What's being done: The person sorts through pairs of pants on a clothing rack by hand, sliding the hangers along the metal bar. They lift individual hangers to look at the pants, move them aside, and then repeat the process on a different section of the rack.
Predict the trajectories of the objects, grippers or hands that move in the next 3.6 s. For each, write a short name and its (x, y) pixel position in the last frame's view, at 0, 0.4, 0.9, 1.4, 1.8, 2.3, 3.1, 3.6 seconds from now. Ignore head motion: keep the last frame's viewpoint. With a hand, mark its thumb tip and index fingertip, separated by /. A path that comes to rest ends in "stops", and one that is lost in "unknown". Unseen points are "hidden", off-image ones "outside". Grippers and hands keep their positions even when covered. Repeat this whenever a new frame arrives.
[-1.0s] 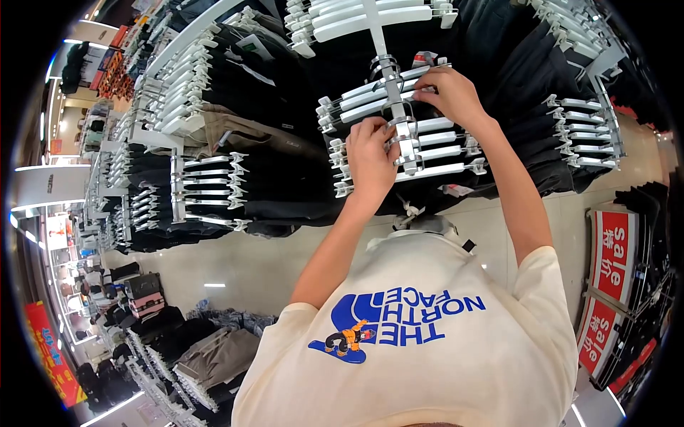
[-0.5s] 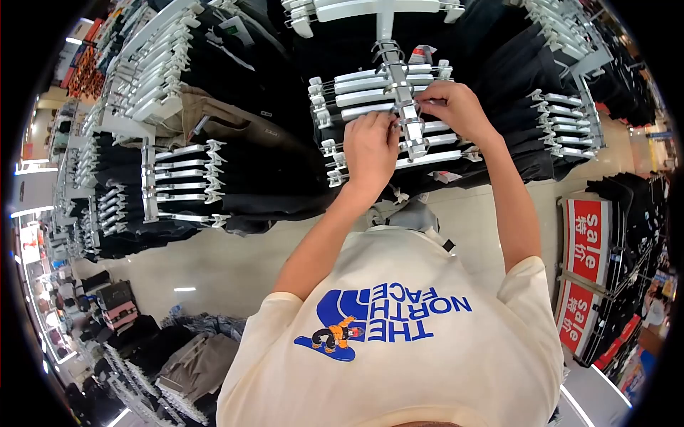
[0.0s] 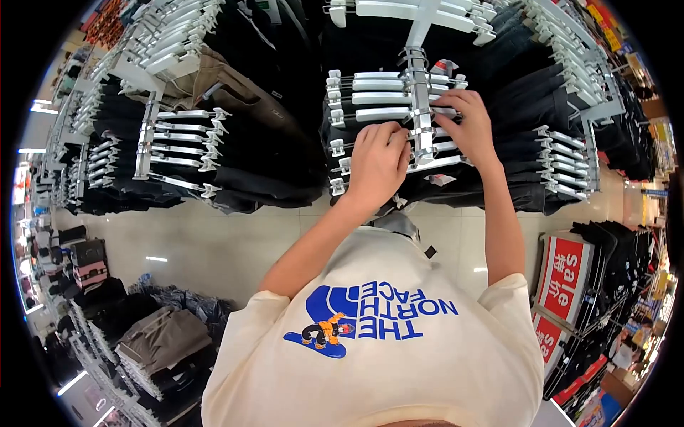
black pants on white clip hanger: (417, 133) (415, 131) (404, 125) stops
black pants on white clip hanger: (417, 149) (416, 154) (412, 151) (404, 134) (402, 140) stops
black drawstring pants on white clip hanger: (418, 167) (418, 167) (418, 167) (413, 175) (411, 158) stops
left hand: (405, 146)/(407, 137) (408, 162)/(405, 155) (406, 161)/(405, 149) (409, 181)/(408, 172) (401, 164)/(399, 155) (400, 164)/(399, 151) (419, 201)/(416, 174) (521, 212)/(529, 202)
right hand: (437, 113)/(439, 103) (437, 133)/(435, 126) (440, 142)/(441, 132) (435, 138)/(436, 131) (464, 141)/(465, 134) (483, 204)/(483, 198) (490, 220)/(489, 208) (532, 248)/(532, 239)

